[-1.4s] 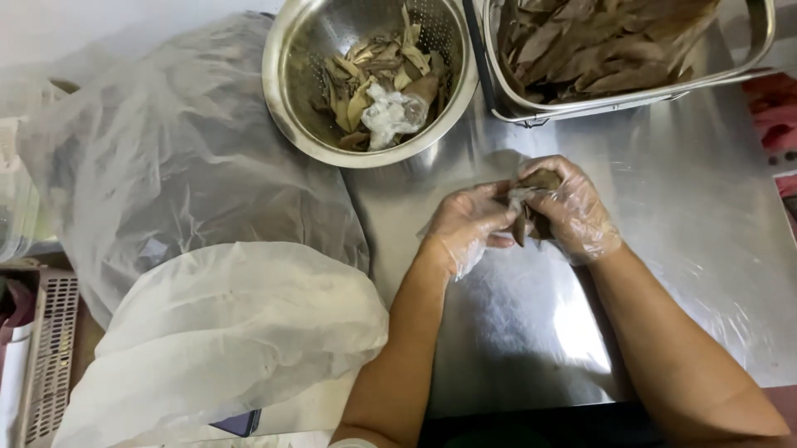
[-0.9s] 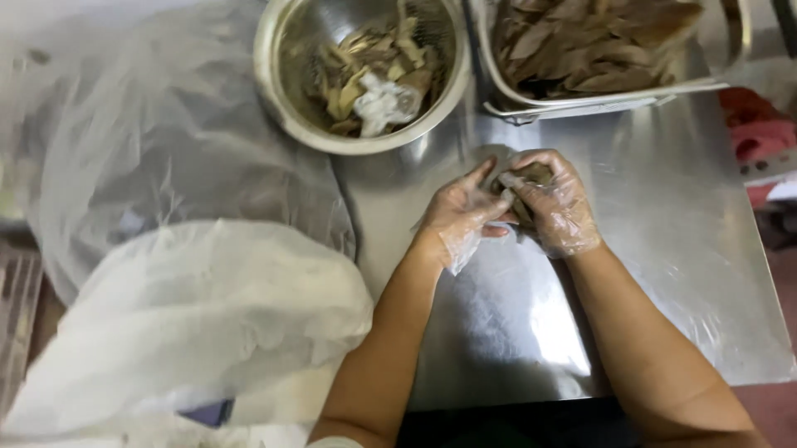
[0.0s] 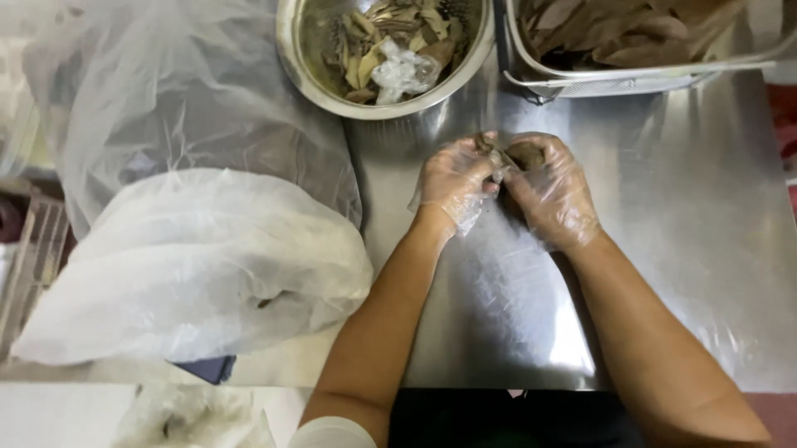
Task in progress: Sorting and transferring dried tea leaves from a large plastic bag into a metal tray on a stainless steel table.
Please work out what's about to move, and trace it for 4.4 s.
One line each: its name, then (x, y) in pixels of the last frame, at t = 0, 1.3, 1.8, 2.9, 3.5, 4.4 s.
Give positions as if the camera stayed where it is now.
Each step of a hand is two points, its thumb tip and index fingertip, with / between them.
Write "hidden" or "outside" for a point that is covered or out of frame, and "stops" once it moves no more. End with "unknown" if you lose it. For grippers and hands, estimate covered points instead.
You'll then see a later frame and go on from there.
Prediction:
crumpled brown cloth wad: (524, 162) (515, 181) (524, 186) (528, 157) (519, 171) (543, 179)
small dried leaf: (488, 149) (490, 155) (485, 162) (499, 160) (492, 161) (472, 122)
left hand: (502, 159)/(492, 142) (517, 147)/(510, 170) (480, 133)/(475, 153) (499, 146)/(493, 158) (490, 138)/(486, 138) (444, 127)/(442, 133)
right hand: (487, 172)/(507, 140) (485, 194)/(493, 139) (501, 201)/(500, 162) (504, 155)/(520, 130) (492, 173)/(500, 154) (528, 143)/(523, 135)

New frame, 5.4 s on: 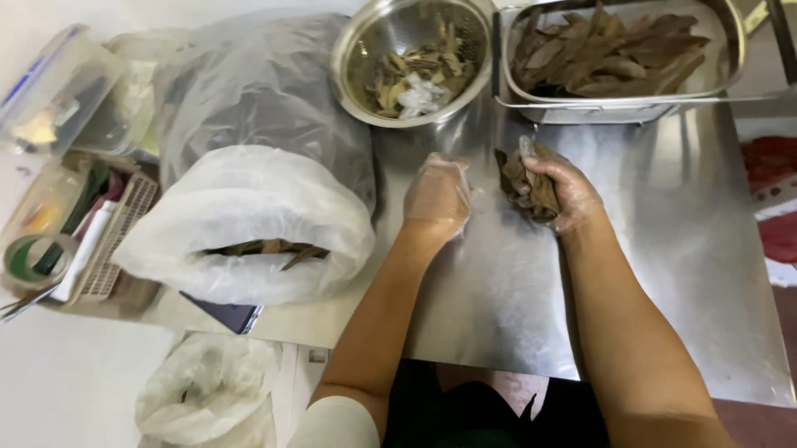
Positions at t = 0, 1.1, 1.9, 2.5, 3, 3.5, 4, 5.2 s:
crumpled brown cloth wad: (528, 184) (531, 181) (528, 191) (540, 197) (506, 189) (488, 186) hidden (494, 185)
left hand: (477, 194)/(468, 173) (626, 81)/(606, 9) (605, 113)/(609, 77) (555, 104)/(532, 109) (319, 274)/(298, 278) (352, 246)/(343, 269) (459, 218)/(468, 179) (331, 269)/(343, 278)
right hand: (523, 165)/(519, 157) (528, 157)/(520, 150) (522, 162)/(507, 152) (541, 165)/(536, 175) (533, 166)/(508, 157) (529, 170)/(491, 143) (536, 166)/(493, 147) (498, 192)/(501, 179)

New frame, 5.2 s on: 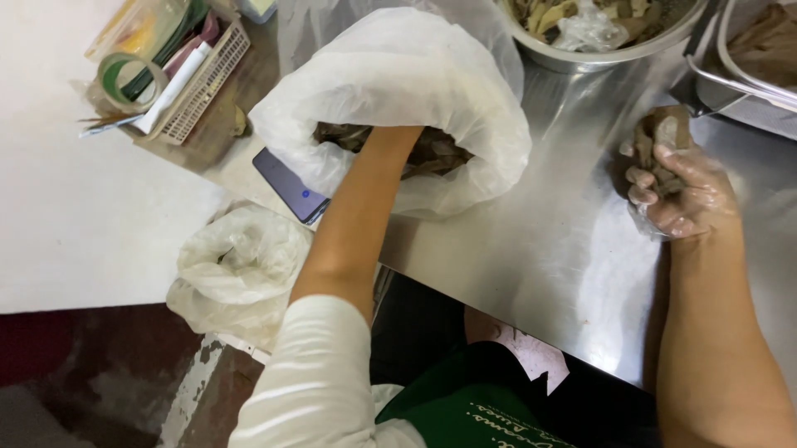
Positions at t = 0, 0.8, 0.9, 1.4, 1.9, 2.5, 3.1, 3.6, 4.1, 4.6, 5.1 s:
crumpled brown cloth wad: (658, 147) (664, 142) (664, 144) (665, 148) (658, 147) (661, 148) (671, 144) (710, 146) (676, 150) (640, 155) (698, 151)
handful of dried leaves: hidden (398, 153) (392, 159) (564, 208) (583, 193) (605, 214) (604, 227) hidden hidden hidden hidden
broad dried leaf: hidden hidden hidden hidden hidden hidden hidden hidden hidden (611, 117) (599, 151)
left hand: (437, 179)/(443, 192) (383, 124)/(393, 125) (380, 133)/(384, 126) (582, 202)/(585, 213) (600, 139)/(595, 126) (605, 188)/(622, 137) (629, 201)/(620, 156) (625, 193)/(603, 179) (604, 198)/(595, 190) (615, 140)/(604, 126) (577, 159)/(614, 166)
right hand: (659, 155)/(669, 142) (658, 145)/(672, 135) (658, 145)/(669, 136) (660, 145)/(667, 149) (654, 146)/(658, 130) (656, 146)/(650, 139) (665, 144)/(658, 138) (683, 162)/(714, 131) (656, 164)/(672, 138) (634, 159)/(634, 125) (677, 150)/(692, 129)

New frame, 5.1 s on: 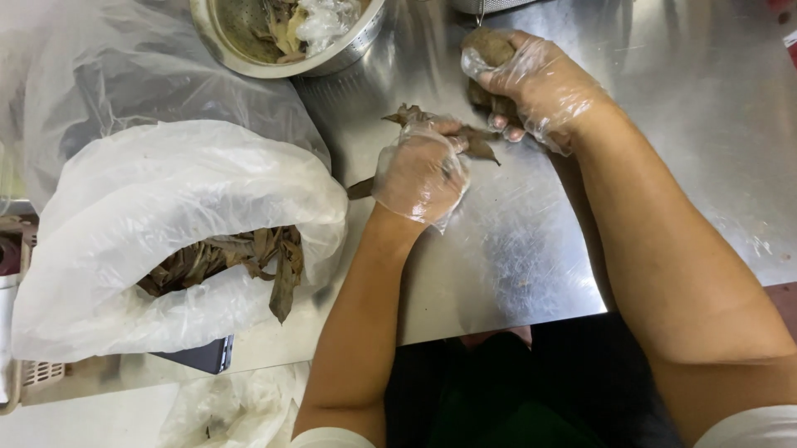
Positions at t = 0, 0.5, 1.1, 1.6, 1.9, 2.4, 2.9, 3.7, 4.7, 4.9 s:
broad dried leaf: (417, 121) (419, 121) (420, 121) (421, 129) (439, 136) (397, 128) (429, 112) (394, 98) (404, 109) (378, 111)
left hand: (406, 140)/(440, 124) (462, 156)/(435, 104) (464, 168)/(399, 95) (465, 167)/(402, 93) (477, 170)/(414, 92) (475, 175)/(475, 129) (445, 116)/(440, 111) (386, 97)/(396, 85) (382, 97)/(401, 85) (352, 79)/(352, 89)
right hand: (470, 77)/(471, 48) (438, 118)/(429, 110) (452, 132)/(416, 124) (453, 132)/(442, 127) (480, 150)/(467, 158) (502, 68)/(491, 75) (479, 53)/(478, 47) (416, 117)/(416, 118) (423, 153)/(420, 144) (440, 165)/(430, 151)

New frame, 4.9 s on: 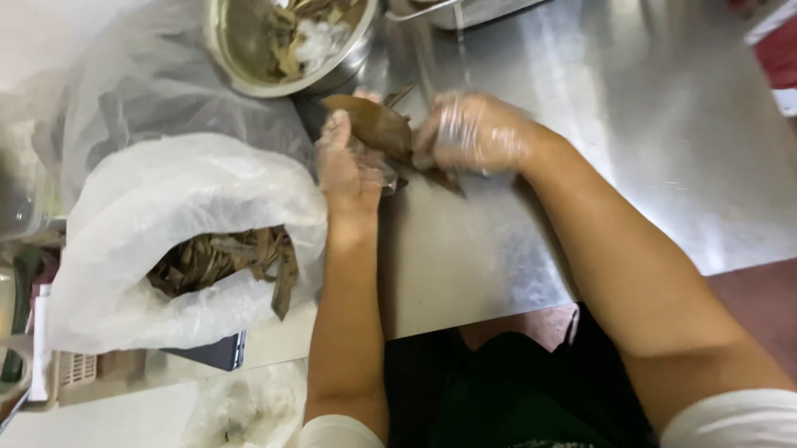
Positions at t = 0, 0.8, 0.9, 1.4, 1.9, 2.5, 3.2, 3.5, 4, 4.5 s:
crumpled brown cloth wad: hidden (477, 80) (478, 77) (474, 77) (442, 88) (446, 106) (436, 87) (433, 104) (437, 95) hidden
narrow curled dried leaf: (398, 96) (398, 96) (398, 96) (407, 103) (415, 111) (424, 118) (399, 107) (410, 109) (425, 110) (417, 122)
right hand: (427, 169)/(418, 157) (479, 70)/(469, 61) (478, 68)/(468, 56) (476, 70)/(470, 55) (431, 83)/(434, 70) (433, 107)/(426, 87) (426, 91)/(429, 73) (413, 122)/(413, 108) (422, 102)/(426, 90) (420, 123)/(418, 114)

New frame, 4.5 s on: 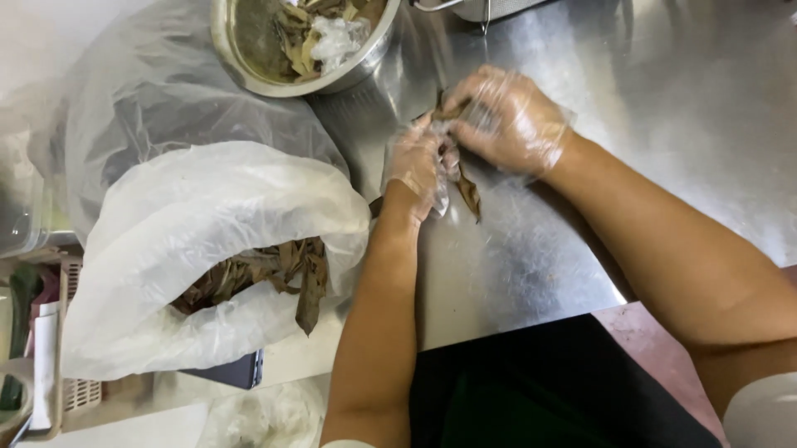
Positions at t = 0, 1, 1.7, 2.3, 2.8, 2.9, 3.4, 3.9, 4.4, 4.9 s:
crumpled brown cloth wad: hidden hidden (451, 143) (479, 111) (504, 83) (504, 85) (499, 95) (496, 86) (465, 110) (438, 134)
narrow curled dried leaf: (442, 115) (436, 110) (418, 110) (412, 128) (399, 69) hidden hidden hidden hidden hidden
long folded dried leaf: (467, 190) (467, 190) (467, 190) (467, 190) (467, 190) (467, 190) (467, 190) (446, 131) (401, 101) (394, 112)
left hand: (444, 130)/(433, 106) (422, 110)/(452, 97) (411, 92)/(440, 80) (408, 89)/(440, 69) (389, 70)/(389, 45) (418, 22)/outside outside (441, 148)/(439, 151) (418, 88)/(416, 78) (353, 89)/(394, 63)
right hand: (449, 115)/(448, 105) (447, 138)/(435, 140) (431, 119)/(431, 113) (423, 127)/(430, 109) (488, 63)/(484, 62) (485, 66)/(487, 63) (484, 71)/(483, 69) (482, 62)/(480, 58) (449, 97)/(462, 87) (425, 152)/(430, 150)

